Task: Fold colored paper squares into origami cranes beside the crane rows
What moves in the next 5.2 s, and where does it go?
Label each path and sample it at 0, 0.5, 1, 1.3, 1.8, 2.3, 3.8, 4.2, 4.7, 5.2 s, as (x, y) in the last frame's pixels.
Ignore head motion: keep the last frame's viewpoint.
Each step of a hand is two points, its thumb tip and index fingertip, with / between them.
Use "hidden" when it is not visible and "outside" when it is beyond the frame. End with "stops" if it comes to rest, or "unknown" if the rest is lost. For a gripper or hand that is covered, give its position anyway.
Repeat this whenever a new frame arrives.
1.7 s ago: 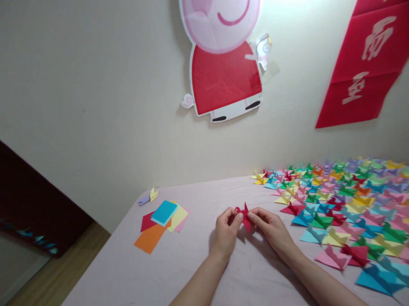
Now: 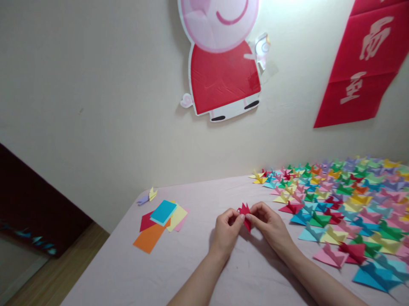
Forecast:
red origami crane: (245, 213) (244, 212) (243, 209) (245, 210) (243, 215) (245, 218) (250, 220) (240, 208) (243, 209) (246, 209)
left hand: (245, 215)/(242, 224) (245, 214)/(243, 222) (242, 215)/(239, 215) (243, 215)/(238, 216) (243, 219)/(233, 211) (250, 224)/(247, 229) (251, 222)/(253, 232) (241, 210)/(244, 218) (244, 212)/(241, 218) (245, 212)/(244, 217)
right hand: (246, 213)/(252, 216) (247, 212)/(249, 212) (246, 212)/(249, 215) (246, 212)/(253, 214) (245, 213)/(246, 211) (246, 215)/(251, 220) (251, 210)/(258, 223) (244, 213)/(244, 216) (246, 215)/(252, 222) (248, 212)/(251, 210)

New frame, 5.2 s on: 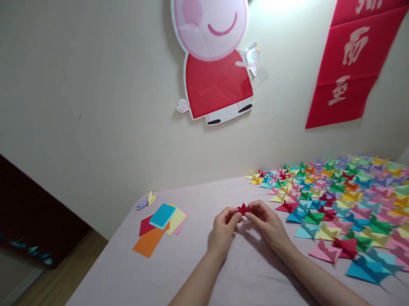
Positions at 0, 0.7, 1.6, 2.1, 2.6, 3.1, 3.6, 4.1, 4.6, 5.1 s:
red origami crane: (243, 209) (242, 211) (239, 210) (240, 209) (238, 209) (239, 210) (238, 209) (238, 209) (239, 212) (242, 218)
left hand: (242, 212)/(241, 217) (240, 212)/(242, 214) (236, 209)/(237, 213) (237, 210)/(237, 211) (237, 211)/(235, 211) (237, 210)/(235, 211) (238, 211)/(235, 211) (236, 211)/(233, 211) (237, 212)/(236, 212) (240, 214)/(237, 211)
right hand: (245, 212)/(248, 210) (247, 214)/(245, 214) (240, 217)/(238, 220) (241, 215)/(240, 220) (241, 215)/(241, 219) (239, 218)/(240, 223) (240, 215)/(239, 221) (238, 220)/(239, 224) (251, 207)/(247, 212) (245, 212)/(245, 215)

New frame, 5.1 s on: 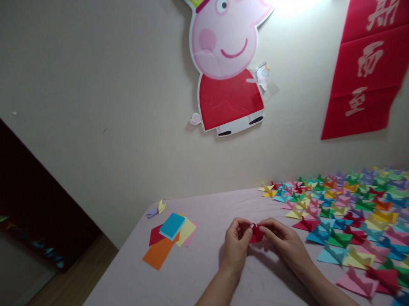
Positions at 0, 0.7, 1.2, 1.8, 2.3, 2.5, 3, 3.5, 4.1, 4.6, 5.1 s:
red origami crane: (256, 234) (261, 238) (262, 239) (262, 239) (262, 240) (261, 237) (261, 240) (262, 240) (261, 236) (260, 239) (254, 231)
left hand: (254, 229)/(250, 226) (264, 237)/(258, 236) (264, 237)/(263, 239) (265, 236)/(263, 239) (265, 235)/(263, 239) (263, 234)/(262, 237) (264, 236)/(261, 239) (265, 237)/(262, 239) (264, 236)/(261, 238) (261, 238)/(260, 237) (257, 232)/(254, 230)
right hand: (259, 228)/(259, 231) (260, 229)/(259, 228) (259, 229)/(260, 234) (261, 228)/(259, 231) (261, 227)/(260, 231) (261, 226)/(258, 224) (259, 230)/(260, 235) (261, 228)/(261, 232) (264, 225)/(260, 221) (262, 228)/(260, 230) (260, 230)/(258, 232)

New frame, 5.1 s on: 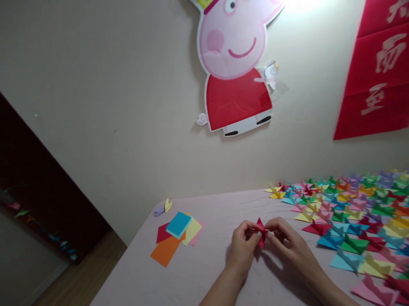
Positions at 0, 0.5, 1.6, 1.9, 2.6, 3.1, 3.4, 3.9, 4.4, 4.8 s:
red origami crane: (261, 232) (260, 232) (262, 233) (262, 233) (264, 236) (263, 237) (263, 237) (261, 242) (260, 241) (260, 237)
left hand: (264, 233)/(261, 231) (265, 233)/(261, 232) (266, 233)/(261, 231) (265, 233)/(260, 231) (260, 230)/(260, 231) (260, 231)/(260, 233) (258, 234)/(260, 232) (255, 240)/(260, 241) (247, 250)/(257, 243) (256, 252)/(261, 245)
right hand: (267, 231)/(265, 233) (267, 230)/(269, 240) (266, 233)/(267, 239) (266, 233)/(265, 238) (264, 232)/(268, 242) (264, 232)/(266, 239) (264, 232)/(266, 242) (265, 239)/(265, 245) (261, 237)/(266, 246) (262, 234)/(266, 242)

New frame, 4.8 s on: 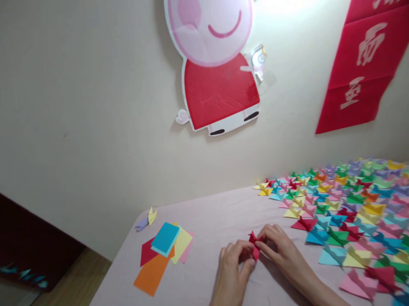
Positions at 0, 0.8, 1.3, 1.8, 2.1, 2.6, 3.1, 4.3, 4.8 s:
red origami crane: (254, 245) (254, 242) (254, 249) (252, 251) (256, 248) (259, 249) (260, 251) (257, 251) (256, 251)
left hand: (252, 262)/(256, 254) (258, 251)/(258, 261) (255, 234)/(251, 234) (249, 240)/(254, 241) (244, 232)/(248, 228) (252, 252)/(259, 245) (253, 252)/(259, 246) (251, 251)/(258, 242) (251, 247)/(256, 233)
right hand: (256, 241)/(261, 249) (258, 242)/(262, 251) (257, 244)/(259, 252) (256, 246)/(258, 254) (259, 245)/(263, 251) (262, 248)/(263, 251) stops

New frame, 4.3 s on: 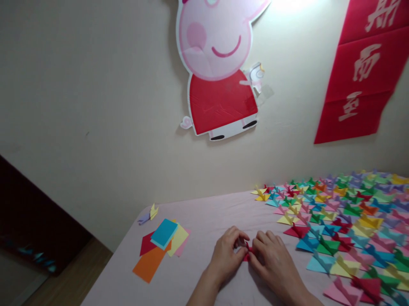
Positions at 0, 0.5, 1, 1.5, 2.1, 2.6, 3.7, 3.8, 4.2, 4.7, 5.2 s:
red origami crane: (247, 252) (246, 252) (248, 247) (248, 247) (247, 246) (248, 247) (263, 210) (265, 209) (266, 203) (267, 205) (257, 232)
left hand: (242, 251)/(249, 243) (242, 248)/(248, 235) (243, 248)/(249, 247) (243, 244)/(247, 247) (243, 244)/(247, 247) (243, 242)/(246, 246) (258, 207)/(264, 211) (261, 204)/(267, 208) (264, 201)/(268, 204) (265, 204)/(269, 207) (251, 227)/(257, 232)
right hand: (252, 250)/(253, 256) (252, 249)/(253, 254) (252, 247)/(252, 251) (253, 245)/(253, 252) (251, 243)/(253, 251) (252, 243)/(253, 251) (253, 258)/(248, 260) (252, 257)/(247, 259) (252, 257)/(247, 259) (254, 252)/(250, 254) (263, 227)/(261, 229)

